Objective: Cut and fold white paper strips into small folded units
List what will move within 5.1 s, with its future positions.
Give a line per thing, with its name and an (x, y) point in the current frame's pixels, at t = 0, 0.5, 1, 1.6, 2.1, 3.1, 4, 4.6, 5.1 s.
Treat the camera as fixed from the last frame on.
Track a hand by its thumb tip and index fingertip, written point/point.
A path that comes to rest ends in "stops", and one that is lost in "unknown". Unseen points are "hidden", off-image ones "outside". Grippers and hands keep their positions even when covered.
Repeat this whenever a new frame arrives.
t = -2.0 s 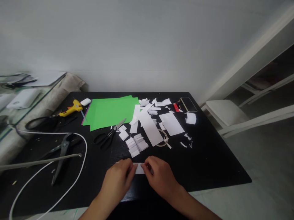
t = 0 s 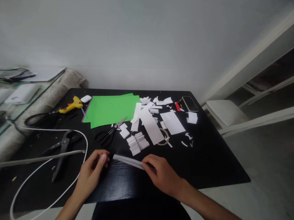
long folded white paper strip: (137, 164) (143, 109) (145, 106) (133, 121) (147, 96) (143, 102) (145, 101) (151, 126) (152, 118)
left hand: (107, 154)/(109, 155) (149, 119)/(136, 102) (142, 105)/(133, 108) (146, 116)/(146, 112) (113, 83)/(122, 86) (124, 100)/(121, 102) (120, 100)/(124, 99) (133, 118)/(139, 126) (140, 104)/(137, 106)
right hand: (144, 164)/(141, 168) (142, 118)/(146, 110) (148, 104)/(148, 100) (156, 106)/(159, 91) (176, 91)/(184, 94) (165, 104)/(167, 100) (168, 102)/(168, 97) (148, 124)/(141, 122) (140, 123)/(139, 116)

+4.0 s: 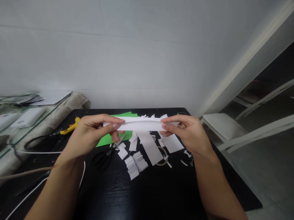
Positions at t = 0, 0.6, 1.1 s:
long folded white paper strip: (141, 124) (147, 146) (148, 139)
left hand: (119, 124)/(123, 123) (131, 140)/(136, 147) (136, 126)/(134, 128)
right hand: (160, 125)/(160, 120) (143, 145)/(138, 143) (136, 144)/(136, 137)

